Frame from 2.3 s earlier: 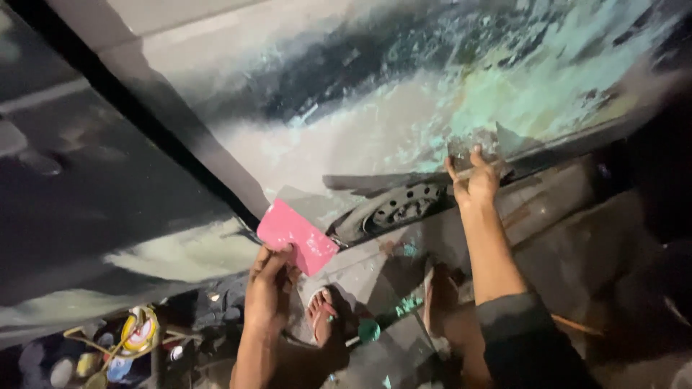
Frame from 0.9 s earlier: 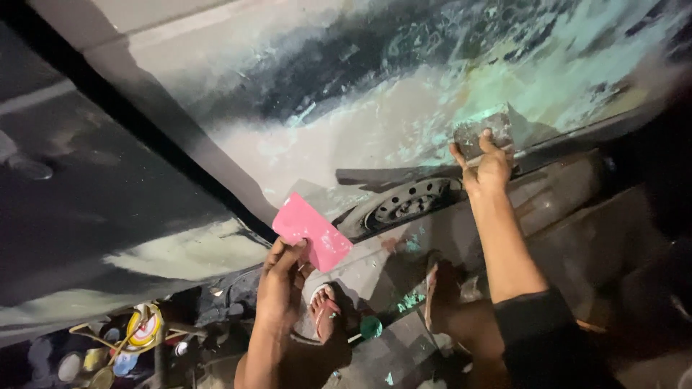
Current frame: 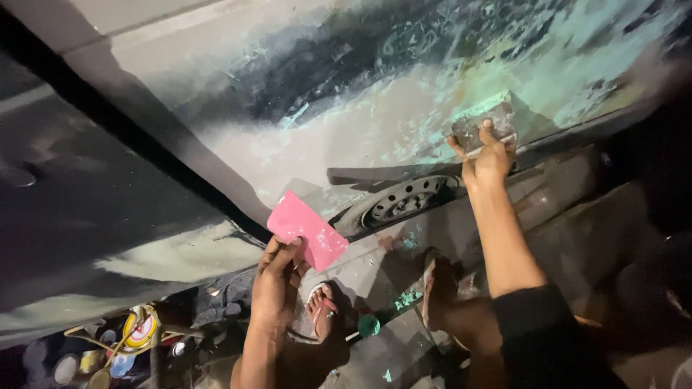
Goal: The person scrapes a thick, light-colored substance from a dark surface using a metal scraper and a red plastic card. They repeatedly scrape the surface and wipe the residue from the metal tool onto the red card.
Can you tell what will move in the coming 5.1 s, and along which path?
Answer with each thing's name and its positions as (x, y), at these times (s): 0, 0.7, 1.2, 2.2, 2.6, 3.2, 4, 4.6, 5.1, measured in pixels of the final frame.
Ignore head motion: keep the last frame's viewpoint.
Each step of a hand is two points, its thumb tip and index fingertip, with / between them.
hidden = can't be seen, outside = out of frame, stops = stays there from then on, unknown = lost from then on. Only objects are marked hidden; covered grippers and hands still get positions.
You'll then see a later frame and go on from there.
red plastic card: (307, 230) (308, 229) (308, 232) (314, 234) (304, 236) (297, 237) (318, 237) (351, 202) (334, 222)
metal scraper: (484, 124) (495, 108) (497, 97) (502, 127) (482, 124) (497, 103) (471, 98) (469, 163) (374, 226)
left hand: (297, 245)/(297, 234) (298, 244)/(299, 233) (299, 246)/(300, 233) (305, 251)/(305, 242) (295, 253)/(295, 244) (289, 253)/(287, 249) (308, 255)/(307, 248) (349, 220)/(346, 227) (328, 232)/(327, 240)
right hand: (483, 120)/(490, 122) (496, 108)/(516, 96) (494, 99)/(503, 88) (505, 127)/(512, 128) (484, 120)/(487, 124) (498, 104)/(512, 99) (471, 99)/(480, 92) (480, 175)/(491, 163) (401, 232)/(372, 238)

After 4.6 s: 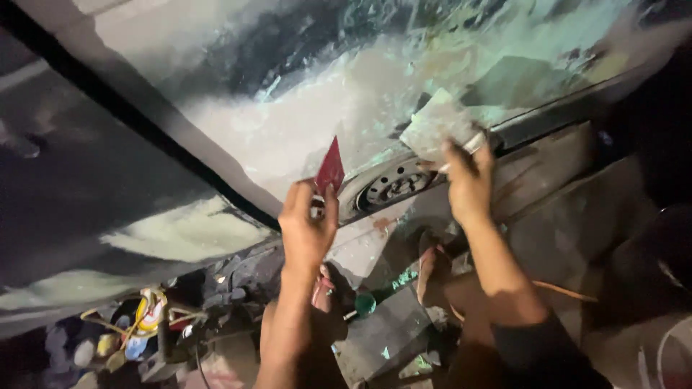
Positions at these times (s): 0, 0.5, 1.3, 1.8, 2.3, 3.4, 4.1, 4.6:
red plastic card: (330, 170) (315, 190) (313, 207) (296, 213) (256, 215) (315, 204) (251, 202) (282, 197)
metal scraper: (441, 130) (352, 192) (366, 195) (325, 196) (322, 215) (390, 171) (375, 191) (358, 38)
left hand: (329, 187)/(326, 193) (310, 199)/(309, 206) (293, 214)/(308, 209) (286, 224)/(287, 227) (247, 223)/(259, 224) (311, 221)/(312, 225) (244, 212)/(251, 201) (274, 204)/(273, 227)
right hand: (451, 140)/(463, 129) (377, 197)/(350, 202) (385, 195)/(380, 192) (344, 216)/(332, 206) (343, 222)/(325, 224) (412, 180)/(407, 177) (390, 198)/(386, 190) (361, 85)/(339, 60)

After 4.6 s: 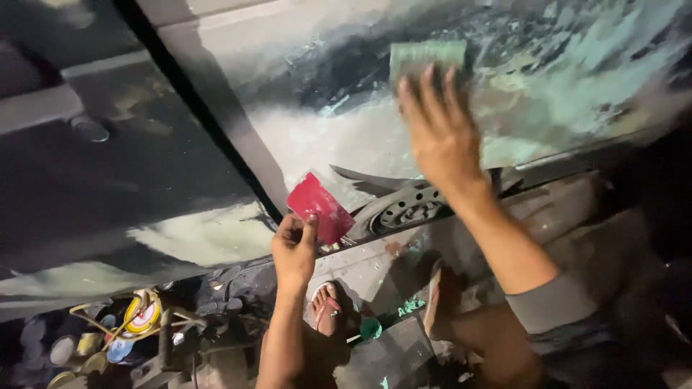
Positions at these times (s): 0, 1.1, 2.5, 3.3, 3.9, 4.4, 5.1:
red plastic card: (320, 209) (351, 219) (346, 224) (347, 220) (311, 220) (368, 227) (347, 66)
metal scraper: (428, 67) (402, 131) (401, 70) (368, 141) (375, 230) (433, 212) (415, 231)
left hand: (311, 215)/(307, 237) (337, 220)/(337, 229) (333, 226)/(327, 238) (337, 224)/(338, 232) (301, 224)/(300, 232) (353, 236)/(355, 238) (352, 86)/(363, 77)
right hand: (421, 110)/(406, 85) (412, 137)/(413, 122) (390, 119)/(370, 83) (391, 159)/(389, 116) (393, 253)/(380, 241) (447, 223)/(450, 217) (433, 245)/(423, 230)

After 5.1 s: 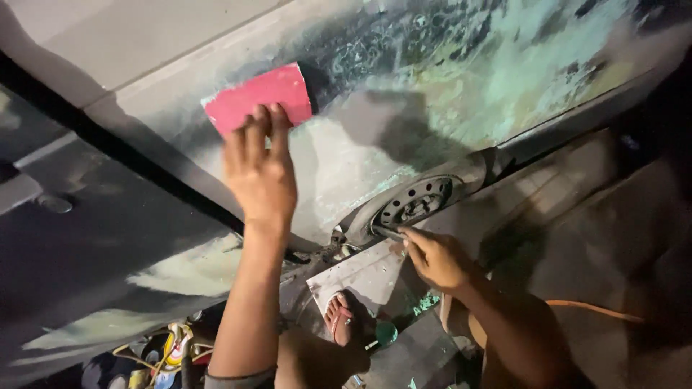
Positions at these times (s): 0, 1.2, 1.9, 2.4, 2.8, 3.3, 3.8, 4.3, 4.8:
red plastic card: (257, 102) (350, 254) (212, 151) (280, 156) (339, 223) (328, 237) (320, 231) (329, 251) (264, 258)
metal scraper: (391, 233) (394, 215) (382, 241) (382, 250) (430, 193) (441, 36) (330, 64) (277, 183) (279, 135)
left hand: (268, 119)/(276, 108) (339, 254)/(337, 257) (212, 188)/(206, 179) (297, 162)/(299, 164) (335, 240)/(333, 233) (329, 239)/(320, 257) (313, 240)/(313, 247) (331, 259)/(333, 259) (263, 265)/(262, 267)
right hand: (410, 244)/(399, 231) (407, 233)/(424, 252) (413, 252)/(406, 246) (399, 255)/(392, 248) (450, 187)/(456, 173) (447, 32)/(458, 17) (334, 56)/(347, 40) (290, 186)/(286, 190) (284, 150)/(283, 151)

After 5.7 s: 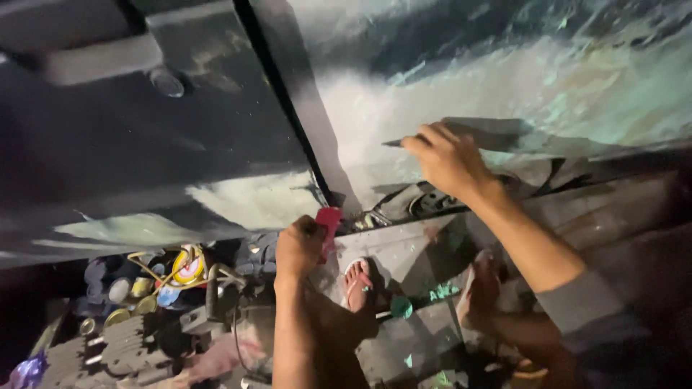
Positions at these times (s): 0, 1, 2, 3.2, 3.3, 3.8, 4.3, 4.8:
red plastic card: (328, 229) (362, 226) (366, 223) (345, 229) (344, 228) (347, 225) (357, 229) (356, 228)
metal scraper: (398, 143) (400, 173) (564, 155) (579, 137) (579, 136) (546, 141) (593, 140) (567, 136)
left hand: (323, 230)/(322, 237) (362, 225)/(356, 227) (362, 228)/(361, 222) (336, 228)/(339, 232) (335, 231)/(337, 231) (334, 229)/(339, 227) (344, 233)/(349, 228) (343, 233)/(349, 225)
right hand: (416, 143)/(408, 149) (420, 173)/(406, 177) (558, 144)/(581, 139) (573, 137)/(577, 148) (572, 137)/(575, 150) (536, 140)/(544, 139) (591, 143)/(601, 154) (570, 136)/(579, 152)

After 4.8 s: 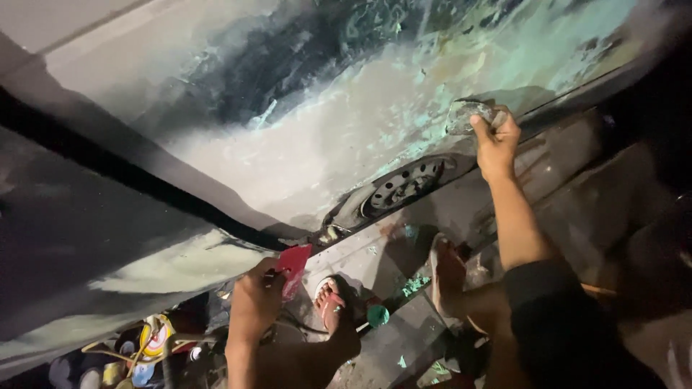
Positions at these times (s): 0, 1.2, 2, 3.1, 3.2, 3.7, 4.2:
red plastic card: (293, 267) (311, 267) (311, 267) (322, 248) (333, 231) (364, 213) (357, 227)
metal scraper: (474, 116) (439, 134) (436, 136) (475, 116) (467, 124) (409, 209) (412, 186)
left hand: (280, 276)/(285, 265) (291, 278)/(305, 271) (304, 275)/(302, 267) (318, 256)/(314, 256) (329, 233)/(319, 238) (347, 212)/(345, 222) (347, 225)/(343, 230)
right hand: (476, 116)/(489, 129) (440, 131)/(452, 134) (433, 139)/(438, 142) (470, 124)/(475, 128) (454, 134)/(461, 138) (418, 220)/(421, 220) (431, 191)/(438, 195)

